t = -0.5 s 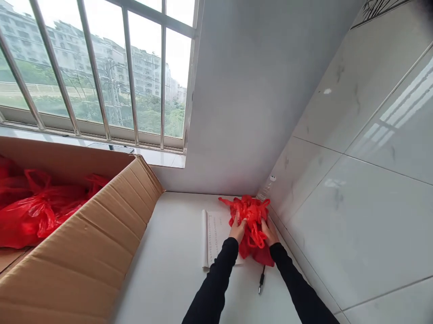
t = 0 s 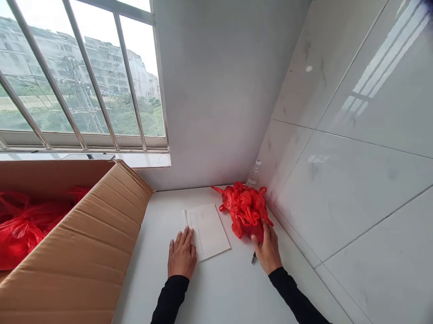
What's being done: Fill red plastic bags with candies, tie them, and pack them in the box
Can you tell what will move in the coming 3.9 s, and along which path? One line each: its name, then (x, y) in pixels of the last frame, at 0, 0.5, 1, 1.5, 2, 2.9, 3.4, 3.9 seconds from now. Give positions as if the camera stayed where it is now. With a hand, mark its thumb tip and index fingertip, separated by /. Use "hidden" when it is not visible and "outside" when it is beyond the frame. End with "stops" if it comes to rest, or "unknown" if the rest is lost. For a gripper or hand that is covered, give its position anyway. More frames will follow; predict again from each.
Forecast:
white paper notepad: (206, 232) (190, 256) (193, 259) (197, 263) (202, 268) stops
black pen: (254, 257) (276, 254) (293, 254) (304, 265) stops
red plastic bag of candies: hidden (258, 230) (258, 230) (258, 233) (234, 303) outside outside outside
left hand: (196, 241)/(195, 230) (172, 277)/(178, 259) (173, 282)/(180, 262) (177, 289)/(182, 272) outside/(213, 318) outside outside outside
right hand: (256, 233)/(264, 218) (280, 258)/(273, 246) (293, 254)/(288, 250) (261, 238)/(262, 236) outside outside outside/(230, 317) outside/(242, 321)

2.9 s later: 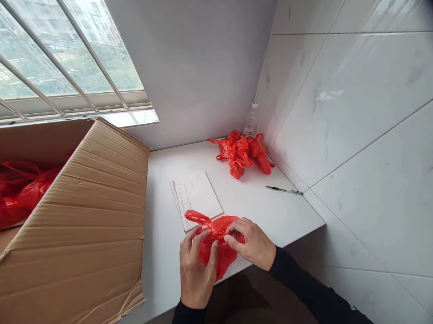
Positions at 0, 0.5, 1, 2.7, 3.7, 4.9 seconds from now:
red plastic bag of candies: (218, 245) (220, 248) (221, 249) (221, 261) (215, 271) (208, 269)
left hand: (213, 244)/(209, 233) (207, 249)/(212, 243) (210, 248)/(205, 231) unknown
right hand: (227, 237)/(229, 240) (227, 238)/(221, 225) (234, 231)/(230, 226) (234, 252)/(228, 256) (227, 233)/(226, 233) (213, 249)/(212, 247)

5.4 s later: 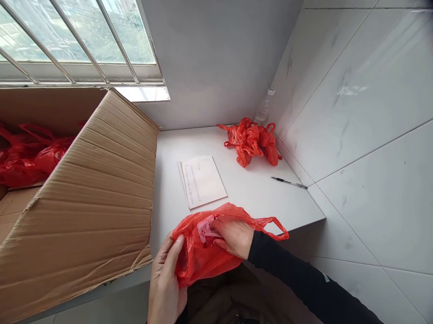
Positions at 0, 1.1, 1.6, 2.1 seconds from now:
right hand: (218, 241)/(215, 234) (220, 217)/(228, 219) (217, 229)/(213, 219) (222, 225)/(214, 219)

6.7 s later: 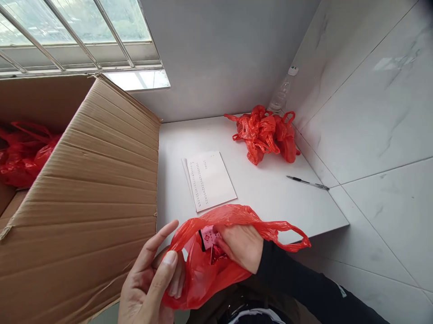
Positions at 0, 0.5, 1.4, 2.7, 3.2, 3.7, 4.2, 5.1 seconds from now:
red plastic bag of candies: (216, 255) (218, 257) (221, 254) (225, 257) (222, 257) (223, 257) (225, 257) (230, 260)
left hand: (178, 249)/(173, 225) (176, 257)/(172, 228) (180, 254)/(177, 225) (186, 255)/(182, 225) (187, 255)/(182, 228) (183, 256)/(179, 228) (183, 260)/(179, 231) unknown
right hand: (221, 239)/(218, 235) (226, 241)/(224, 241) (252, 243)/(244, 238) (238, 230)/(236, 229) (222, 230)/(222, 233) (232, 249)/(229, 240) (249, 248)/(241, 239) (310, 240)/(305, 233)

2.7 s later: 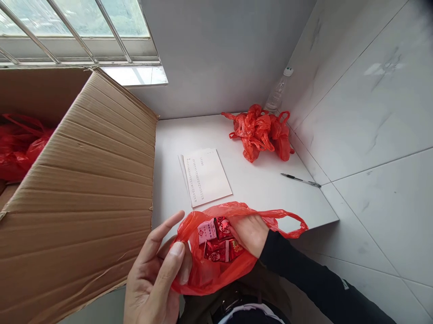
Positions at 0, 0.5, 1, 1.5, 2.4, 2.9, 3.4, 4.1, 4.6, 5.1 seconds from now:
red plastic bag of candies: (218, 248) (216, 248) (216, 248) (218, 248) (222, 250) outside (227, 300) (205, 263) (210, 269) (211, 253)
right hand: (232, 224)/(230, 223) (217, 224)/(216, 227) (226, 242)/(223, 234) (242, 242)/(235, 233) (299, 230)/(295, 224) (285, 267)/(282, 259) (228, 256)/(219, 269) (220, 268)/(190, 275) (218, 244)/(204, 237) (215, 218)/(202, 218)

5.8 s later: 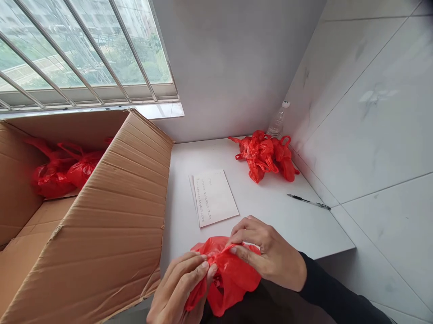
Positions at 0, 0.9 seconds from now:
red plastic bag of candies: (227, 272) (221, 260)
left hand: (204, 273)/(210, 275) (212, 267)/(214, 242)
right hand: (234, 246)/(228, 250) (233, 259)/(231, 256)

